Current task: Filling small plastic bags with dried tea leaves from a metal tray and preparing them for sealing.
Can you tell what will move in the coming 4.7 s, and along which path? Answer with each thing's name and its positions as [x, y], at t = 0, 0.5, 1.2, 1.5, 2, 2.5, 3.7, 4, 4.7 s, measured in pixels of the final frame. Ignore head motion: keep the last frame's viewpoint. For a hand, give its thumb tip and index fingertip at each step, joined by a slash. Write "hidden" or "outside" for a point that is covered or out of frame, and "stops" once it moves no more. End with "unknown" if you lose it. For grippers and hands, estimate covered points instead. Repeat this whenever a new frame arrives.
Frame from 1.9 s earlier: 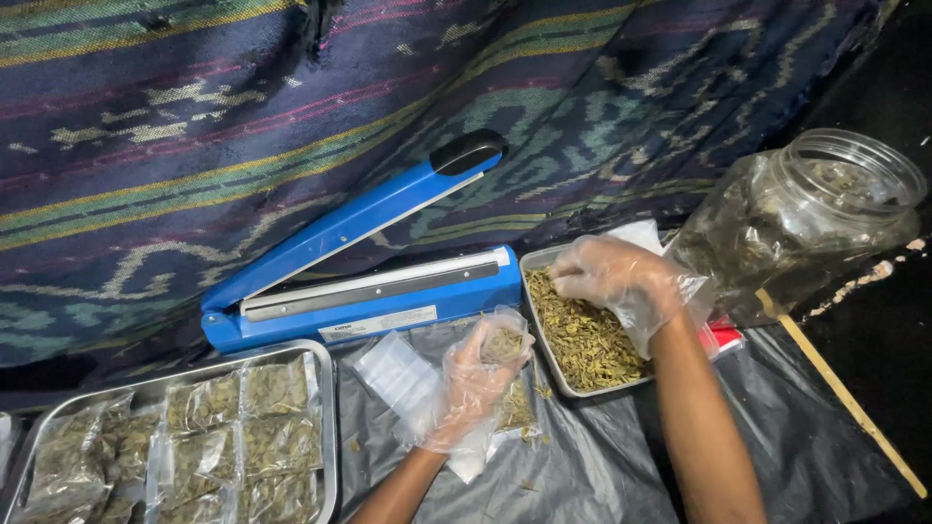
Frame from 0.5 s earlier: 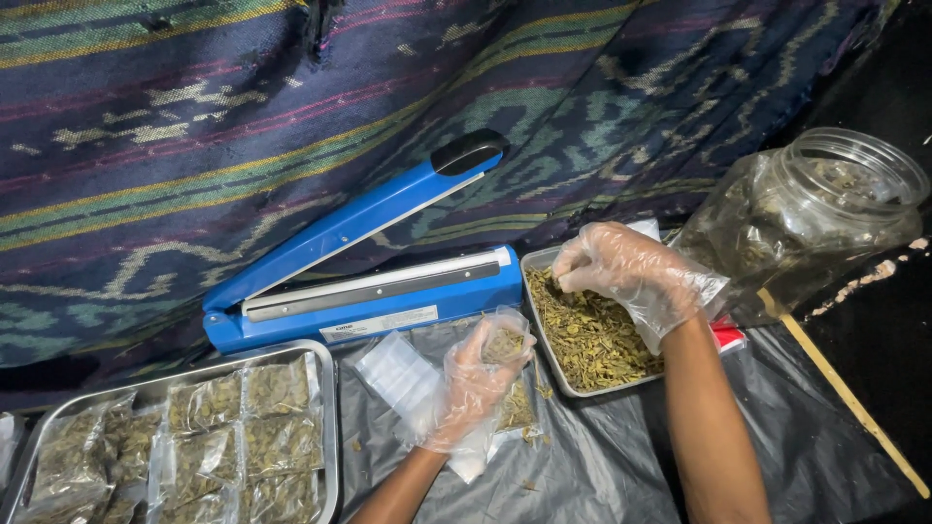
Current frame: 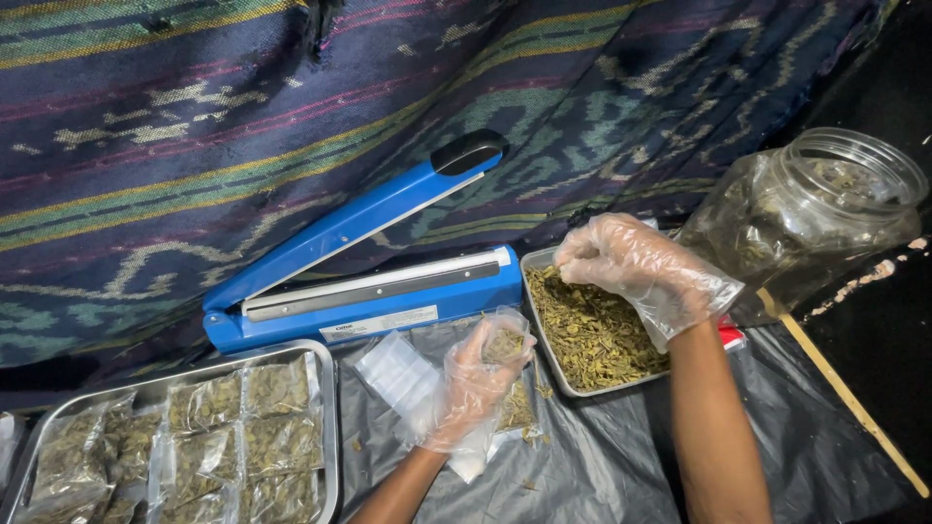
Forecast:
left hand: [535, 341]/[522, 325] [536, 342]/[522, 326] [532, 343]/[520, 323] [535, 343]/[519, 326] [532, 337]/[519, 324] [531, 340]/[518, 327] [528, 349]/[512, 329] [523, 350]/[511, 330] [519, 348]/[502, 328]
right hand: [567, 277]/[552, 274] [537, 270]/[528, 270] [507, 314]/[492, 313] [550, 278]/[537, 266] [552, 308]/[549, 295] [560, 281]/[546, 274] [488, 311]/[471, 308] [494, 314]/[476, 304] [549, 305]/[540, 284]

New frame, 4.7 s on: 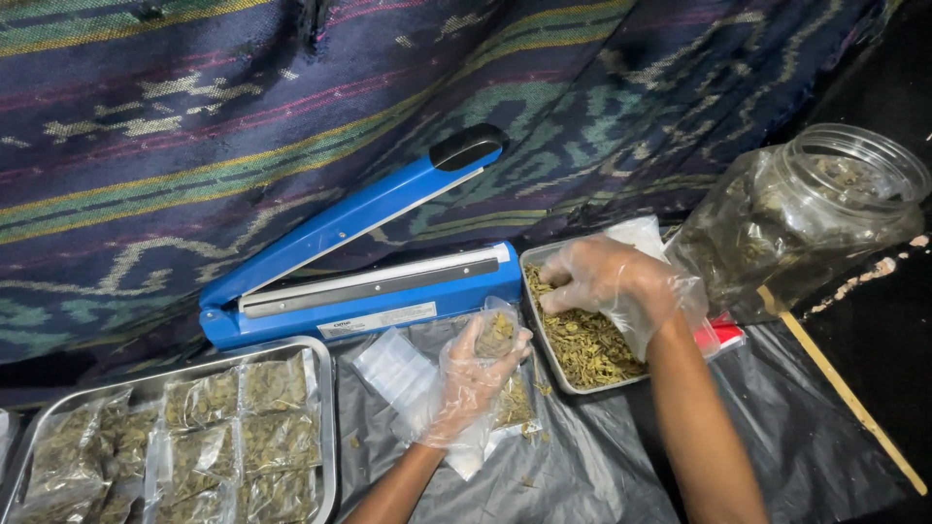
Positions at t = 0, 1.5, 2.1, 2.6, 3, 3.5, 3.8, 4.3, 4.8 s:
clear two-compartment bag of tea leaves: [504, 371] [505, 372] [501, 372] [500, 370] [490, 358] [481, 331] [491, 327] [491, 330] [496, 359]
left hand: [518, 344]/[501, 324] [525, 342]/[508, 323] [518, 341]/[505, 330] [516, 330]/[498, 326] [525, 330]/[495, 316] [507, 319]/[475, 280] [496, 312]/[474, 259] [465, 294]/[460, 301] [464, 303]/[479, 317]
right hand: [548, 301]/[539, 281] [491, 305]/[471, 296] [491, 301]/[474, 296] [500, 328]/[483, 319] [490, 313]/[477, 314] [501, 293]/[478, 284] [506, 289]/[495, 301] [517, 282]/[494, 294] [516, 309]/[500, 316]

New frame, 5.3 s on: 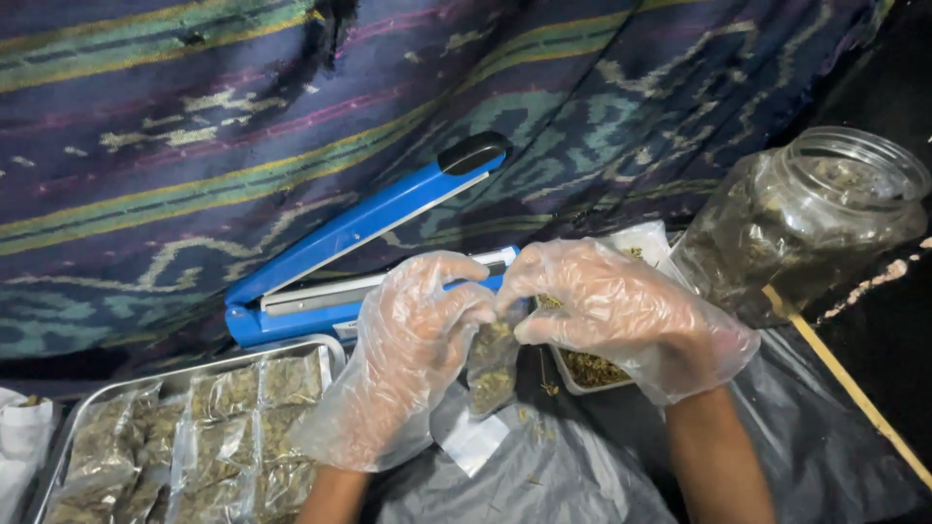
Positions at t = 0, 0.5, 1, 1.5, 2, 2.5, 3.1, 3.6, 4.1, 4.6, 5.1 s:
clear two-compartment bag of tea leaves: [492, 360] [494, 347] [483, 343] [486, 321] [492, 313] [497, 314] [495, 313] [496, 313] [499, 317] stops
blue heat sealer with hinged arm: [370, 221] [370, 221] [370, 221] [370, 221] [370, 221] [370, 221] [370, 221] [373, 250] [378, 263] stops
left hand: [485, 303]/[482, 318] [482, 298]/[479, 318] [468, 298]/[468, 311] [461, 280]/[455, 286] [466, 275]/[453, 263] [500, 306]/[485, 320] [496, 309]/[474, 307] [501, 310]/[481, 327] [491, 319]/[481, 337] [484, 325]/[485, 336] [484, 303]/[469, 318]
right hand: [513, 331]/[483, 306] [499, 310]/[488, 316] [504, 313]/[503, 319] [494, 278]/[500, 283] [484, 253]/[489, 247] [495, 237]/[494, 230] [515, 200]/[491, 174] [486, 207]/[492, 189] [499, 240]/[500, 223] [499, 244]/[498, 233] [496, 258]/[496, 248]

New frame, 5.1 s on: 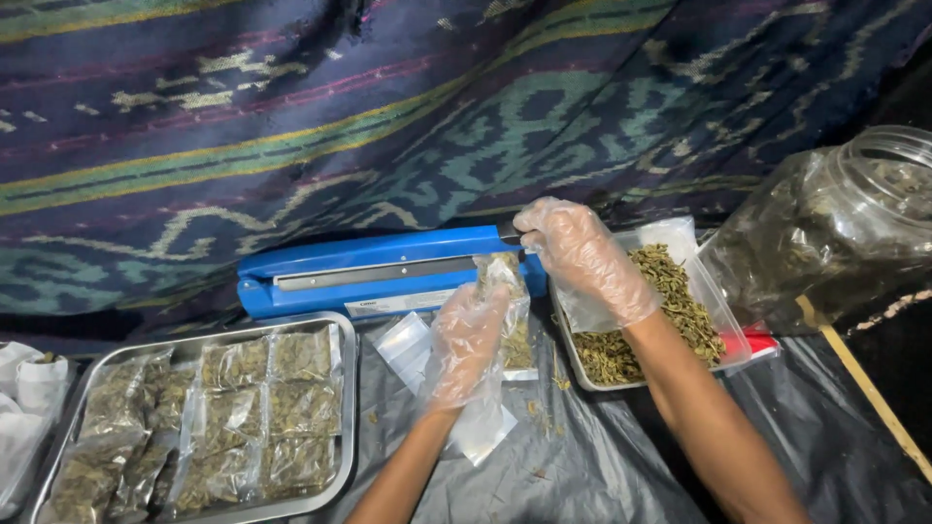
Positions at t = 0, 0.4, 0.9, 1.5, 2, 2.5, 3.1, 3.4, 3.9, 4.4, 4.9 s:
clear two-compartment bag of tea leaves: [508, 310] [508, 310] [505, 311] [506, 310] [504, 310] [504, 306] [543, 267] [541, 259] [533, 258] [515, 262] [508, 265]
blue heat sealer with hinged arm: [393, 247] [393, 250] [391, 249] [394, 245] [388, 223] [386, 202] stops
left hand: [498, 290]/[481, 305] [520, 311]/[478, 302] [512, 316]/[488, 305] [508, 313]/[482, 290] [505, 308]/[480, 287] [509, 293]/[471, 284] [550, 274]/[545, 237] [559, 249]/[530, 222] [528, 255]/[500, 232] [520, 244]/[492, 231] [519, 248]/[488, 234]
right hand: [513, 245]/[513, 234] [514, 245]/[512, 234] [508, 239]/[514, 229] [524, 236]/[518, 218] [525, 211]/[497, 172] [559, 191]/[537, 138] [590, 205]/[576, 191] [538, 261]/[533, 225] [512, 260]/[519, 222] [493, 242]/[504, 225] [491, 233]/[487, 228]

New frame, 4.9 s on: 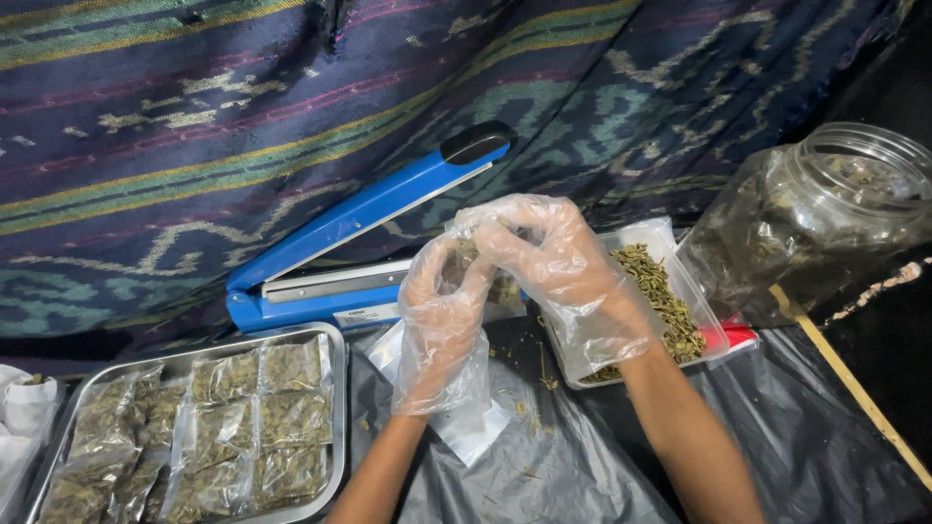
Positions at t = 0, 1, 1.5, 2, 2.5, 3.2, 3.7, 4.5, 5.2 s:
clear two-compartment bag of tea leaves: [488, 268] [481, 268] [478, 273] [469, 267] [471, 260] [453, 248] [455, 252] [471, 232] [467, 228]
left hand: [498, 252]/[468, 240] [485, 242]/[462, 237] [471, 237]/[455, 235] [463, 230]/[443, 231] [473, 246]/[442, 241] [452, 231]/[423, 214] [451, 240]/[421, 215] [422, 238]/[417, 242] [426, 258]/[404, 212]
right hand: [469, 237]/[466, 233] [463, 238]/[471, 222] [464, 234]/[467, 225] [450, 272]/[455, 243] [445, 247]/[453, 249] [452, 299]/[449, 272] [465, 310]/[463, 275] [516, 228]/[512, 210] [526, 237]/[517, 165]

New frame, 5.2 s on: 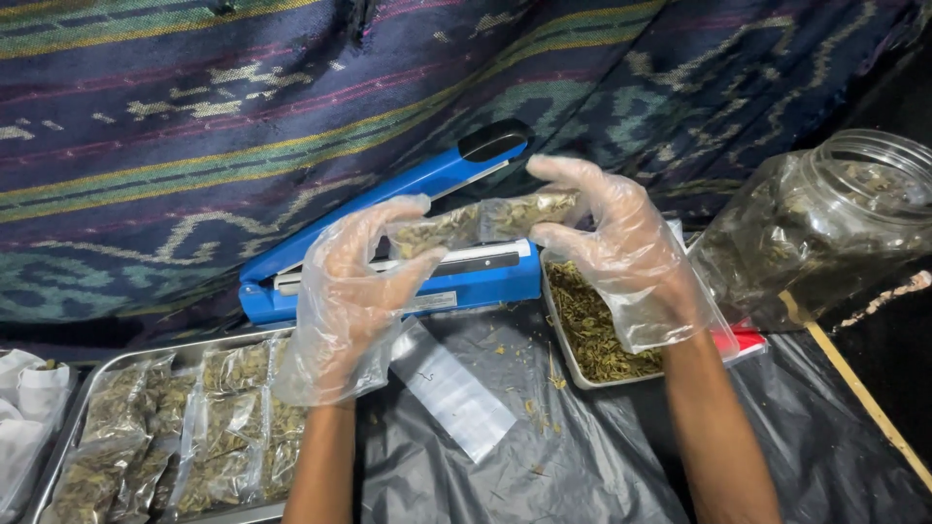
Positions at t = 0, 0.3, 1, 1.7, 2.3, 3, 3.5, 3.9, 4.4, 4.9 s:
clear two-compartment bag of tea leaves: [482, 224] [483, 230] [492, 227] [395, 279] [318, 363] [260, 463] [275, 461] stops
left hand: [444, 252]/[424, 206] [441, 244]/[413, 188] [493, 241]/[444, 188] [341, 279]/[317, 248] [241, 388]/[211, 349] [209, 448]/[150, 414] [553, 382]/[563, 400] [594, 388]/[602, 404] [604, 379]/[607, 389] [624, 410]/[624, 416]
right hand: [541, 235]/[534, 162] [539, 215]/[542, 147] [502, 231]/[504, 179] [434, 284]/[431, 256] [358, 371]/[342, 336] [311, 428]/[300, 406] [410, 343]/[416, 324] [407, 335]/[414, 330] [417, 313]/[411, 321] [421, 307]/[419, 316]

